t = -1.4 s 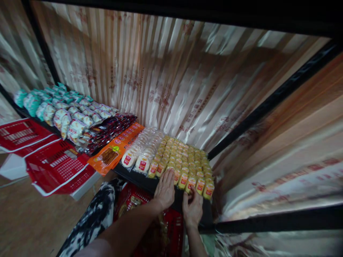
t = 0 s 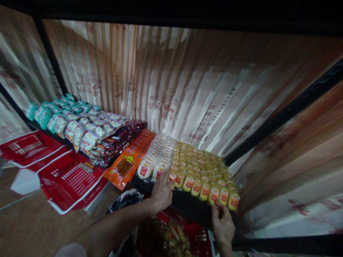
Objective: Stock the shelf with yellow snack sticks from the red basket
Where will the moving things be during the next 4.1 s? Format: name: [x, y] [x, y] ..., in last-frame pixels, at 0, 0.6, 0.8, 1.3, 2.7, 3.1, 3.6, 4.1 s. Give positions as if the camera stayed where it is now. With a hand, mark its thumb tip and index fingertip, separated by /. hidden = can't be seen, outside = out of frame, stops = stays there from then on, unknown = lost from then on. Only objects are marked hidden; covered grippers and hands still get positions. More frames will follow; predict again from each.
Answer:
left hand: [168, 191]/[174, 184] [157, 182]/[164, 176] [152, 176]/[157, 167] [150, 177]/[154, 166] [151, 166]/[156, 161] [156, 157]/[160, 150] [160, 161]/[161, 154] [156, 172]/[159, 165]
right hand: [213, 204]/[214, 204] [213, 204]/[216, 205] [213, 204]/[215, 205] [213, 205]/[214, 205] [197, 184]/[196, 183] [177, 163]/[175, 160] [173, 166]/[172, 164] [170, 166]/[168, 165]

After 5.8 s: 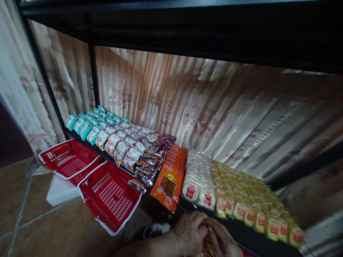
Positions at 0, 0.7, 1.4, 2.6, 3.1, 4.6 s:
left hand: [207, 239]/[208, 229] outside [70, 189]/[76, 191] [105, 146]/[111, 136] [104, 146]/[108, 138] [117, 143]/[121, 137]

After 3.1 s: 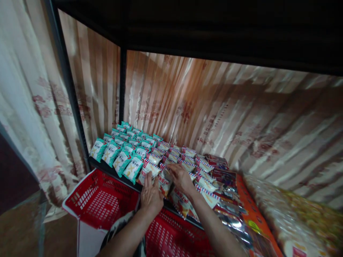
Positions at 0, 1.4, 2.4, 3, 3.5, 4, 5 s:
left hand: [157, 192]/[157, 177] [171, 184]/[172, 172] [180, 186]/[182, 176] [168, 184]/[173, 172] [162, 177]/[161, 163] [160, 175]/[160, 163] [159, 174]/[159, 163]
right hand: [170, 172]/[165, 167] [172, 161]/[170, 163] [172, 148]/[171, 150] [166, 147]/[165, 147] [158, 151]/[157, 151] unknown

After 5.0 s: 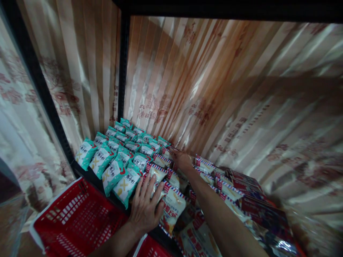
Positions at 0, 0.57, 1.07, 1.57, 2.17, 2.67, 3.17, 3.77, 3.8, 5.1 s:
left hand: [162, 201]/[164, 184] [163, 199]/[164, 183] [164, 199]/[163, 183] [163, 199]/[163, 183] [165, 205]/[166, 189] [178, 222]/[185, 205] [178, 219]/[184, 201] [178, 216]/[184, 199] stops
right hand: [173, 154]/[171, 151] [169, 155]/[169, 154] [178, 153]/[178, 149] [173, 148]/[174, 149] [182, 164]/[178, 163] [175, 177]/[173, 175] [185, 170]/[183, 166] [181, 165]/[179, 164] [183, 164]/[180, 163] [188, 156]/[187, 157]

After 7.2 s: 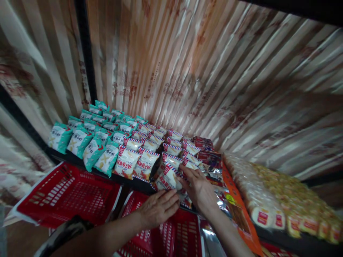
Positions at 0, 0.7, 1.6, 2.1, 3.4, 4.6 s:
white snack bag with striped edges: [169, 179] [166, 175] [164, 174] [167, 175] [166, 179] [167, 180]
left hand: [170, 209]/[177, 204] [167, 197]/[176, 193] [168, 192]/[176, 183] [168, 192]/[176, 184] [166, 191]/[176, 183] [165, 190]/[175, 181]
right hand: [180, 177]/[178, 167] [178, 160]/[173, 155] [169, 153]/[166, 154] [174, 145]/[171, 143] [176, 140]/[175, 141] [179, 136]/[177, 136]

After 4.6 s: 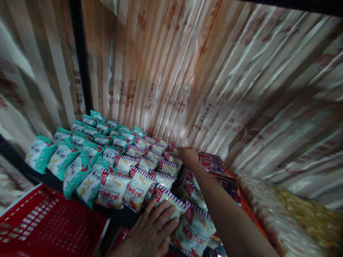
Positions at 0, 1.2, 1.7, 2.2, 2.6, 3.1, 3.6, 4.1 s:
white snack bag with striped edges: [166, 211] [167, 210] [166, 209] [164, 217] [160, 221] [159, 214] [160, 218] [159, 221]
left hand: [163, 231]/[177, 219] [161, 229]/[176, 218] [163, 232]/[178, 221] [160, 233]/[168, 216] [97, 195]/[92, 179] [111, 188]/[104, 173] [111, 189]/[103, 173] [97, 192]/[99, 175]
right hand: [181, 152]/[179, 151] [179, 147]/[180, 149] [180, 146]/[180, 145] [184, 233]/[179, 210] [155, 254]/[158, 234] [151, 238]/[154, 222] [155, 246]/[156, 228] [130, 247]/[120, 229]

